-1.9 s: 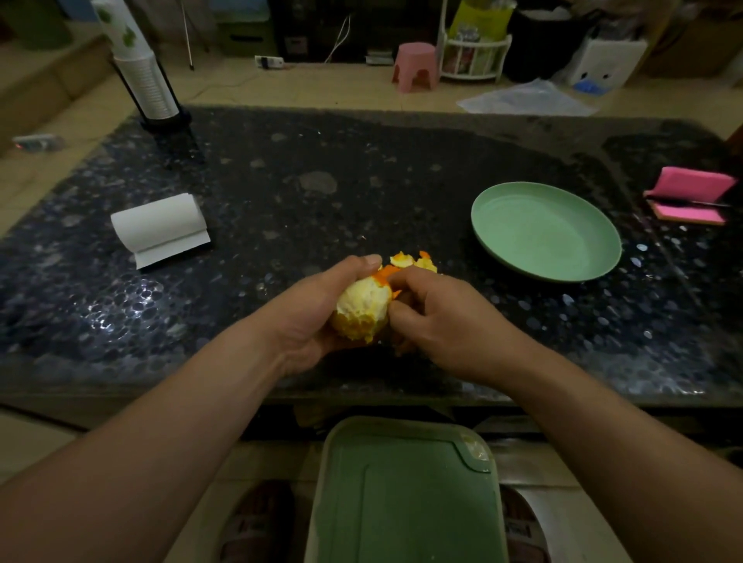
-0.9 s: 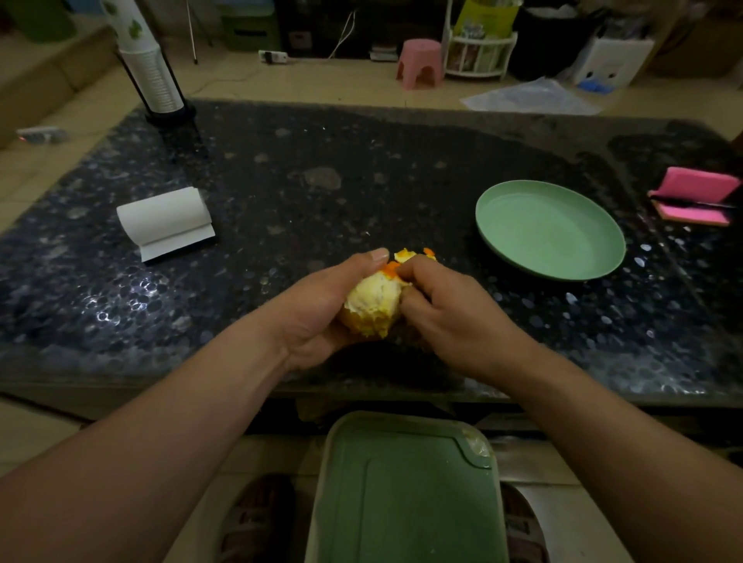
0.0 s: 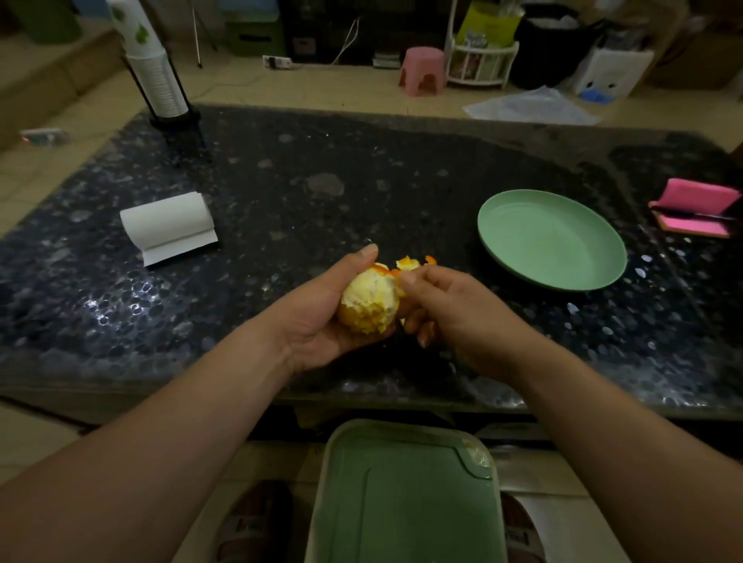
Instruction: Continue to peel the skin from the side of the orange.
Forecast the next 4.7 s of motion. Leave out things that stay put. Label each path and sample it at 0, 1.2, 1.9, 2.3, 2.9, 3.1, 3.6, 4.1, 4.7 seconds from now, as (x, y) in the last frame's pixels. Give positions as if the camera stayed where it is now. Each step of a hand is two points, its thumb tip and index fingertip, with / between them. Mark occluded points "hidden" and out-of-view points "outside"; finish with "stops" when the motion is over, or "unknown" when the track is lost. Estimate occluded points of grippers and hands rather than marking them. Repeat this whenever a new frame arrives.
partly peeled orange: (369, 301) (376, 276) (384, 283) (381, 272) (385, 295) (382, 295) (386, 300) (378, 289) (363, 287)
left hand: (380, 252)/(401, 281) (372, 230)/(398, 264) (386, 244)/(404, 266) (382, 230)/(403, 260) (396, 255)/(400, 265) (395, 255)/(398, 264) (407, 265)/(405, 271) (396, 248)/(399, 255) (369, 248)/(395, 267)
right hand: (401, 278)/(392, 298) (408, 278)/(405, 276) (411, 293)/(415, 290) (412, 277)/(410, 273) (410, 290)/(403, 275) (405, 289)/(395, 283) (415, 302)/(402, 301) (409, 286)/(406, 297) (404, 281)/(397, 283)

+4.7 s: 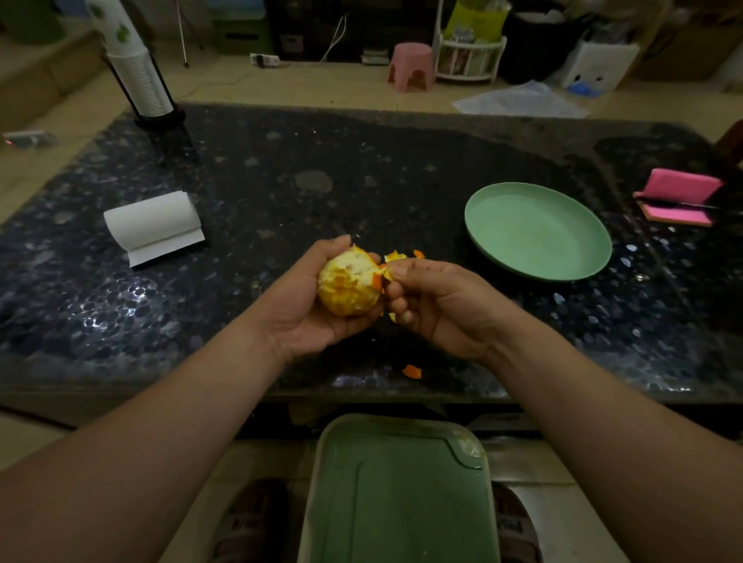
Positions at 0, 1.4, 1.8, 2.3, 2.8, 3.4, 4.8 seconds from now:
partly peeled orange: (349, 282) (370, 281) (371, 286) (362, 273) (359, 284) (370, 282) (380, 301)
left hand: (354, 242)/(380, 261) (371, 244)/(382, 250) (371, 248)/(382, 258) (366, 233)/(387, 248) (364, 241)/(388, 267) (372, 244)/(393, 266) (395, 262)/(403, 278)
right hand: (390, 275)/(382, 277) (395, 286)/(392, 286) (400, 288)/(393, 285) (401, 276)/(396, 285) (405, 275)/(400, 288) (407, 262)/(397, 266) (408, 293)/(399, 283)

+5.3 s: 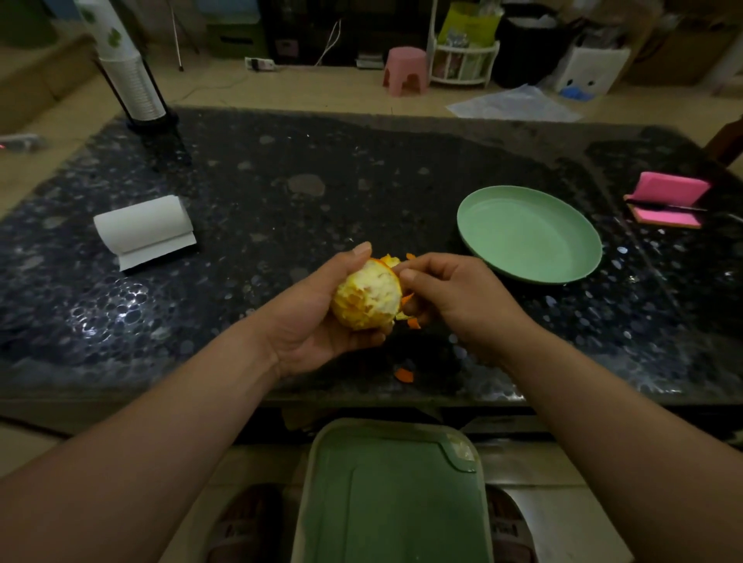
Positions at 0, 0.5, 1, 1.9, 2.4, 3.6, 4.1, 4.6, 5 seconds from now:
partly peeled orange: (367, 295) (367, 292) (367, 317) (372, 308) (370, 293) (363, 304) (362, 302) (359, 318) (363, 316)
left hand: (371, 254)/(399, 284) (372, 246)/(394, 279) (384, 282)/(390, 296) (387, 277)/(388, 285) (399, 315)/(386, 274) (395, 295)/(384, 280) (395, 293)/(384, 279) (375, 276)/(387, 292) (378, 274)/(382, 292)
right hand: (407, 276)/(392, 278) (404, 276)/(390, 271) (392, 311)/(398, 307) (413, 285)/(394, 284) (400, 292)/(389, 286) (388, 300)/(375, 277) (389, 293)/(378, 273) (386, 300)/(374, 291) (395, 296)/(375, 287)

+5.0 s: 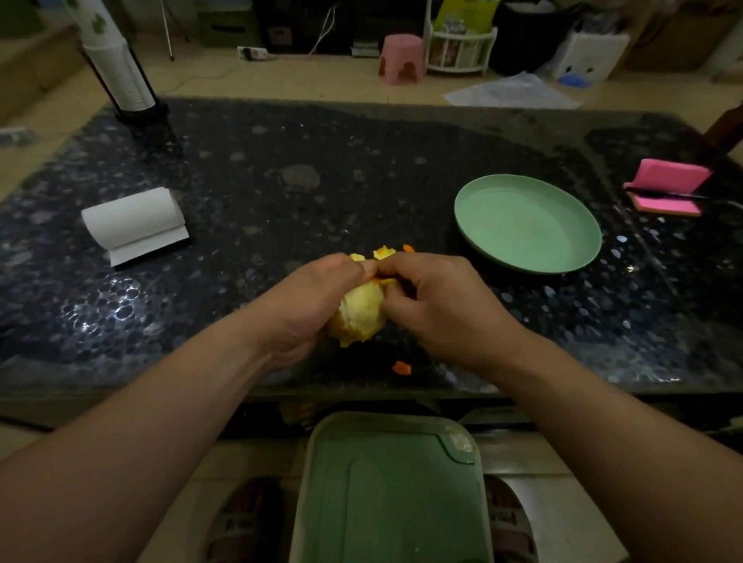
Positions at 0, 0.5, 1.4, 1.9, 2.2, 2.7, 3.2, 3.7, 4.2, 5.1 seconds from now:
partly peeled orange: (359, 309) (359, 314) (346, 288) (353, 281) (358, 285) (361, 285) (356, 300) (363, 306) (370, 289) (353, 263)
left hand: (373, 266)/(377, 283) (376, 272)/(380, 287) (345, 254)/(373, 274) (360, 234)/(387, 261) (365, 246)/(384, 255) (376, 250)/(379, 250) (376, 246)/(388, 272) (387, 256)/(383, 285) (383, 240)/(395, 278) (352, 228)/(384, 249)
right hand: (390, 288)/(370, 279) (391, 286)/(374, 283) (394, 279)/(378, 267) (382, 286)/(384, 275) (390, 286)/(391, 276) (391, 279)/(394, 268) (383, 278)/(386, 281) (393, 288)/(375, 278) (405, 273)/(394, 277) (385, 264)/(379, 234)

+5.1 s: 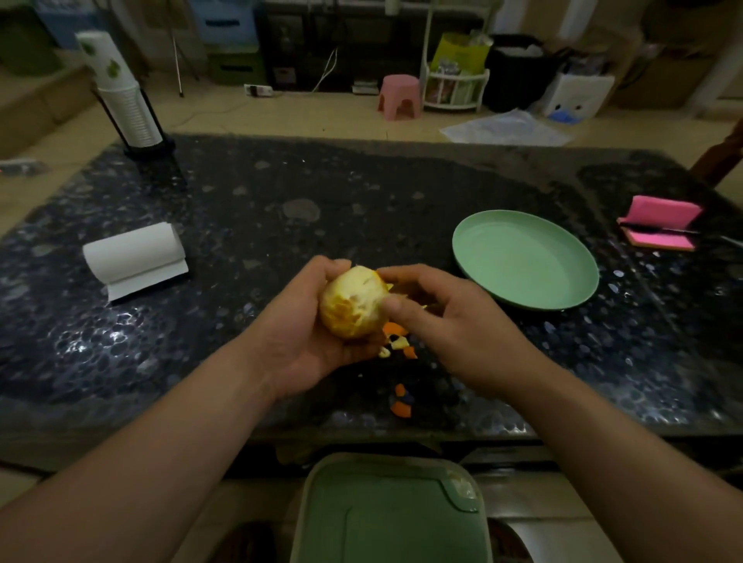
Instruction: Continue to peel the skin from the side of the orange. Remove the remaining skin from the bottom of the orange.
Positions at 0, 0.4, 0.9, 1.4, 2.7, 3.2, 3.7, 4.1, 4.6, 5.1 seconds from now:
partly peeled orange: (353, 303) (360, 327) (366, 333) (368, 333) (368, 293) (377, 280) (362, 279) (353, 272) (362, 289) (360, 292)
left hand: (351, 267)/(383, 287) (374, 286)/(388, 311) (377, 297)/(390, 312) (383, 295)/(386, 313) (399, 314)/(371, 273) (409, 308)/(379, 262) (393, 284)/(365, 270) (376, 266)/(366, 266) (377, 273)/(375, 261) (384, 279)/(374, 267)
right hand: (385, 305)/(379, 274) (392, 320)/(386, 305) (394, 319)/(387, 312) (399, 316)/(383, 309) (404, 295)/(393, 282) (411, 300)/(400, 284) (389, 301)/(393, 289) (388, 286)/(385, 283) (395, 297)/(398, 283) (389, 301)/(389, 288)

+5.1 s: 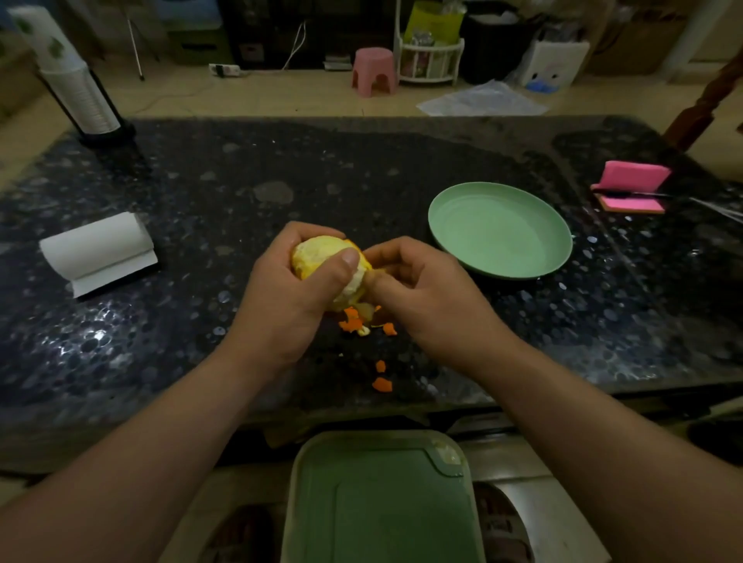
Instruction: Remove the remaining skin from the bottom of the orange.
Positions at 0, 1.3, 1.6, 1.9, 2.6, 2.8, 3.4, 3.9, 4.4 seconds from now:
partly peeled orange: (331, 270) (318, 281) (328, 282) (333, 302) (344, 298) (348, 296) (340, 292) (326, 286) (322, 282)
left hand: (353, 255)/(343, 244) (328, 247)/(340, 265) (341, 249)/(345, 266) (358, 274)/(354, 279) (371, 263)/(360, 274) (372, 265)/(364, 273) (353, 251)/(363, 275) (325, 241)/(364, 268) (315, 240)/(352, 266)
right hand: (360, 277)/(361, 265) (353, 284)/(349, 283) (356, 289)/(350, 289) (363, 303)/(351, 297) (371, 285)/(368, 307) (378, 289)/(376, 299) (377, 289)/(367, 287) (370, 273)/(353, 262) (367, 267)/(351, 264)

